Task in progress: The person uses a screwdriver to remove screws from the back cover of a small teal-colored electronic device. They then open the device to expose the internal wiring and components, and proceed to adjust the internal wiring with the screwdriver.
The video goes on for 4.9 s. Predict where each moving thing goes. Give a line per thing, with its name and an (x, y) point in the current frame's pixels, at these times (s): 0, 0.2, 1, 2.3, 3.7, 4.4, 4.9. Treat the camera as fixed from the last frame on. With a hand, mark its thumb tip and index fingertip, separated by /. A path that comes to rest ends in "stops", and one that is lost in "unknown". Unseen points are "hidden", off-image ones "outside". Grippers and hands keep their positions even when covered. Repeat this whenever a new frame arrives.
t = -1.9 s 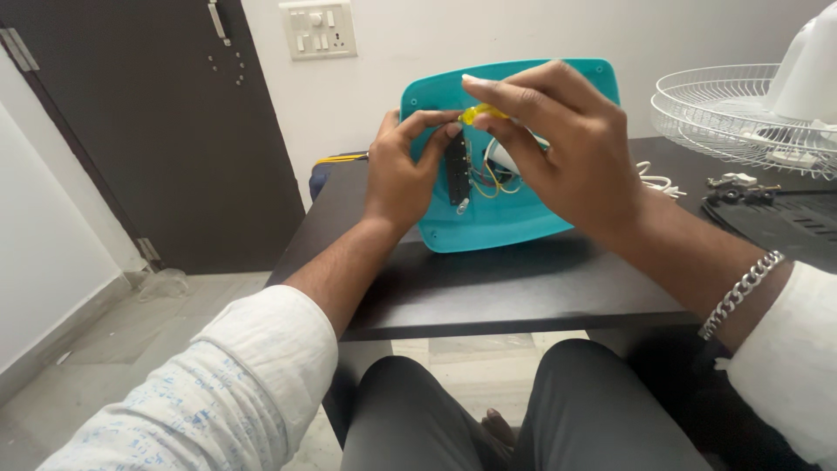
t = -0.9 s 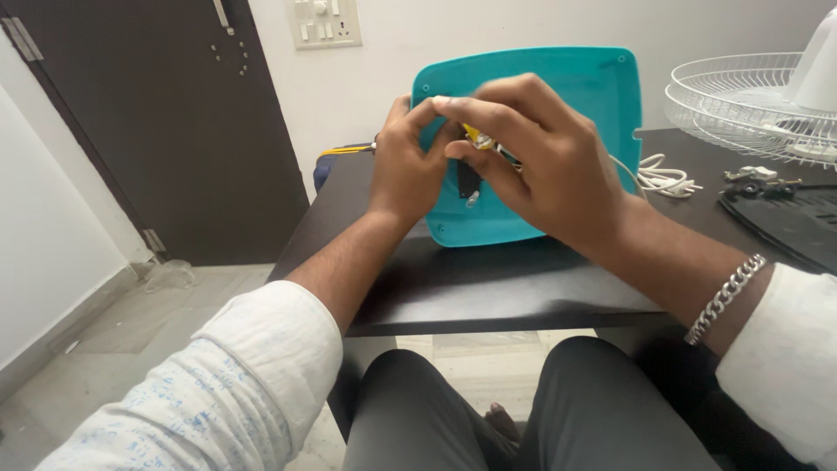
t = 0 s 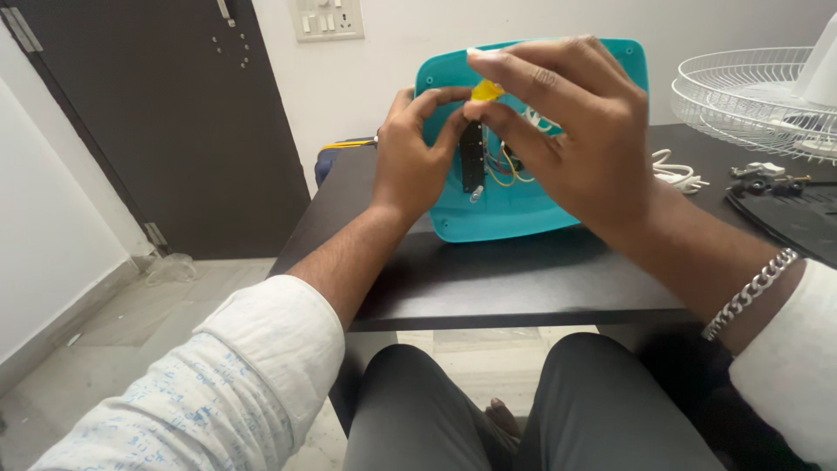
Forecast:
yellow screwdriver: (487, 92) (491, 83) (475, 95) (485, 103) (508, 77) (496, 88) (482, 83)
left hand: (472, 109)/(468, 88) (470, 111)/(471, 91) (465, 111)/(465, 98) (464, 106)/(459, 85) (470, 107)/(469, 91) (465, 108)/(455, 70) (471, 112)/(463, 83)
right hand: (483, 117)/(487, 67) (484, 91)/(479, 51) (490, 101)/(474, 65) (476, 128)/(474, 80) (493, 83)/(494, 43) (483, 104)/(499, 69) (483, 97)/(472, 52)

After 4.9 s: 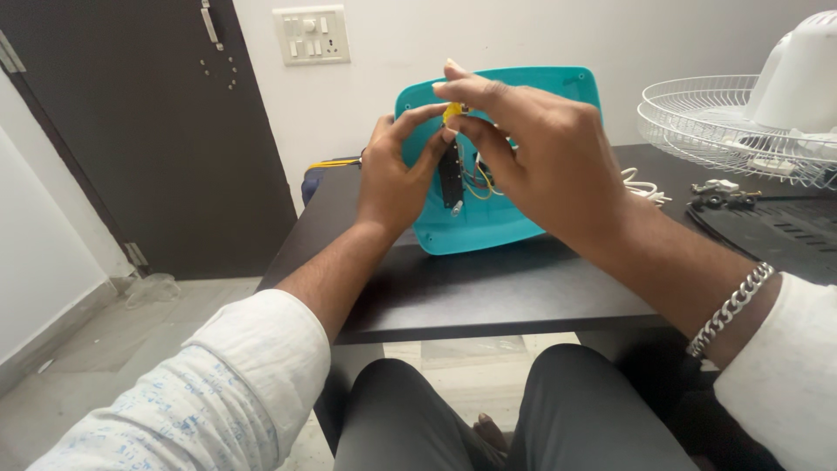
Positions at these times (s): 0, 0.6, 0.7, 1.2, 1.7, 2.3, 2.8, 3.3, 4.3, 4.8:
right hand: (455, 124)/(444, 85) (460, 121)/(426, 96) (459, 131)/(420, 100) (467, 112)/(460, 63) (483, 113)/(462, 73) (461, 126)/(453, 88) (450, 133)/(433, 105) (460, 114)/(440, 77) (462, 106)/(454, 78) (447, 137)/(454, 95)

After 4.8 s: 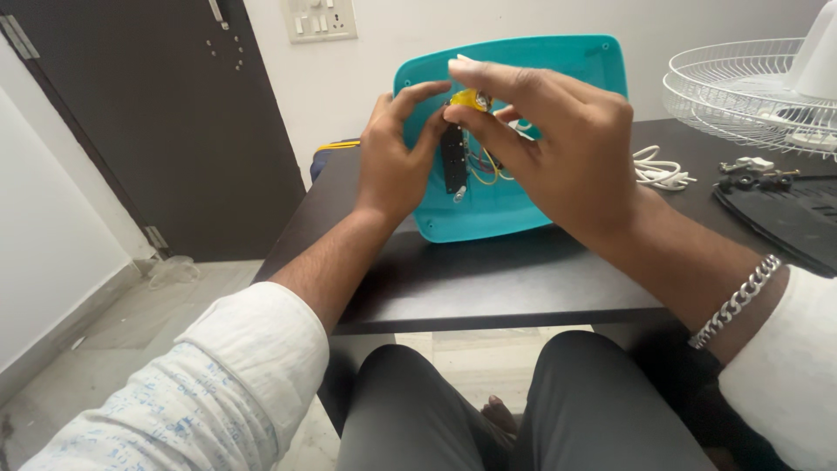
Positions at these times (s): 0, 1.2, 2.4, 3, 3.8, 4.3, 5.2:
yellow screwdriver: (467, 101) (464, 93) (476, 87) (466, 91) (466, 92) (472, 91) (526, 122)
right hand: (451, 115)/(458, 67) (470, 95)/(445, 48) (458, 104)/(453, 51) (464, 109)/(454, 64) (448, 108)/(441, 52) (471, 94)/(464, 47) (499, 123)/(501, 119)

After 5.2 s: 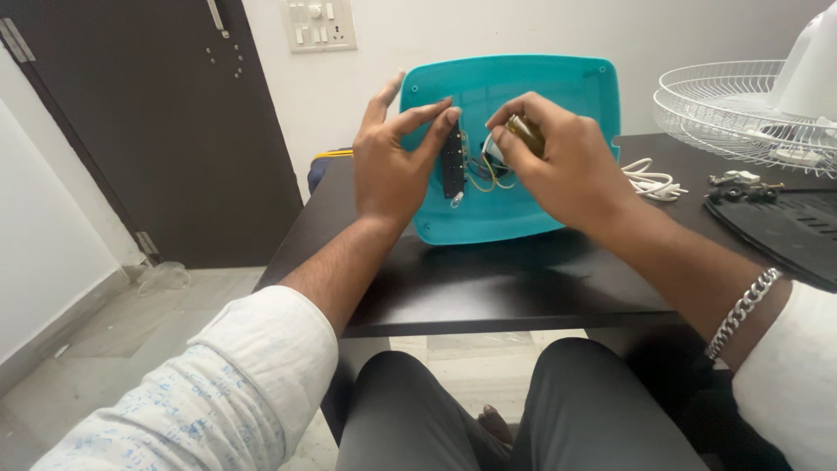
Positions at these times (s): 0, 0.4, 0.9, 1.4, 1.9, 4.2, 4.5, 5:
yellow screwdriver: (524, 133) (517, 156) (528, 139) (601, 141) (765, 176) (621, 160) (604, 150) (532, 220)
small metal screw: (454, 109) (445, 106) (471, 118) (547, 140) hidden hidden hidden hidden
left hand: (457, 113)/(447, 96) (448, 118)/(440, 108) (468, 134)/(464, 118) (545, 152)/(545, 130) (682, 186)/(690, 162) unknown
right hand: (499, 134)/(500, 130) (494, 161)/(491, 154) (496, 141)/(494, 139) (551, 148)/(547, 137) (710, 199)/(704, 193) (586, 165)/(571, 165) (632, 116)/(592, 152) (505, 222)/(511, 205)

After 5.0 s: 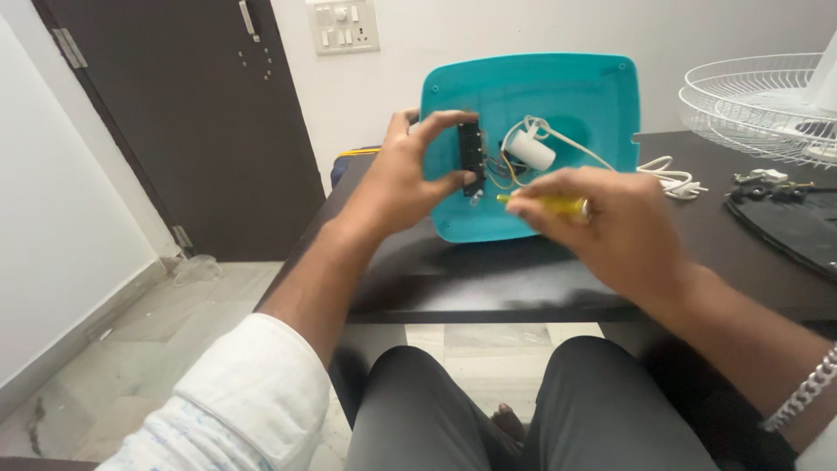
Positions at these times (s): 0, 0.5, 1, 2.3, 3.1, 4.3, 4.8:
yellow screwdriver: (547, 205) (531, 223) (521, 229) (509, 230) (507, 238) (503, 220) (501, 207)
left hand: (469, 182)/(470, 114) (480, 213)/(478, 118) (481, 212)/(484, 190) stops
right hand: (519, 207)/(526, 191) (505, 231)/(518, 209) (507, 240)/(500, 215) (499, 236)/(484, 207) (493, 244)/(484, 220) (497, 240)/(485, 200) (499, 234)/(492, 215)

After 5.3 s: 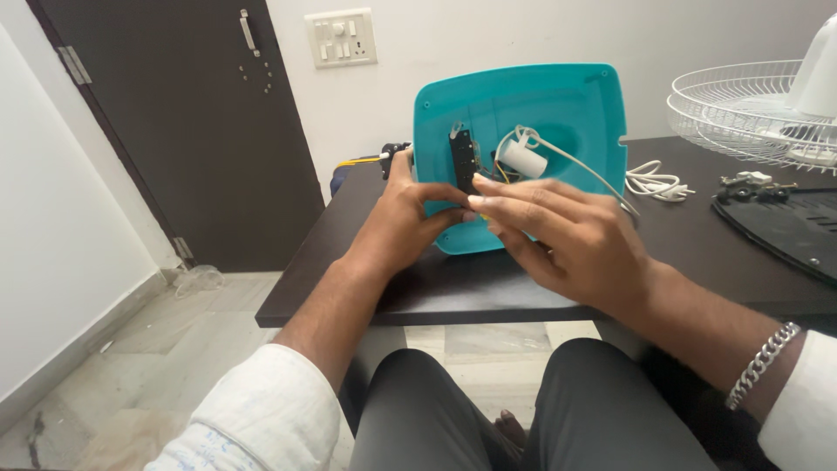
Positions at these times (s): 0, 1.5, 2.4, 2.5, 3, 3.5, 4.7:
yellow screwdriver: (485, 217) hidden (493, 213) (494, 214) (503, 229) (505, 241) (511, 208)
left hand: (466, 222)/(468, 202) (468, 221)/(458, 191) (478, 224)/(435, 129) (477, 226)/(438, 132) (475, 225)/(438, 133) (466, 222)/(469, 188) (476, 220)/(454, 188)
right hand: (493, 228)/(481, 206) (503, 234)/(488, 214) (504, 226)/(495, 201) (505, 227)/(495, 202) (500, 243)/(493, 213) (508, 250)/(476, 226) (512, 232)/(502, 194)

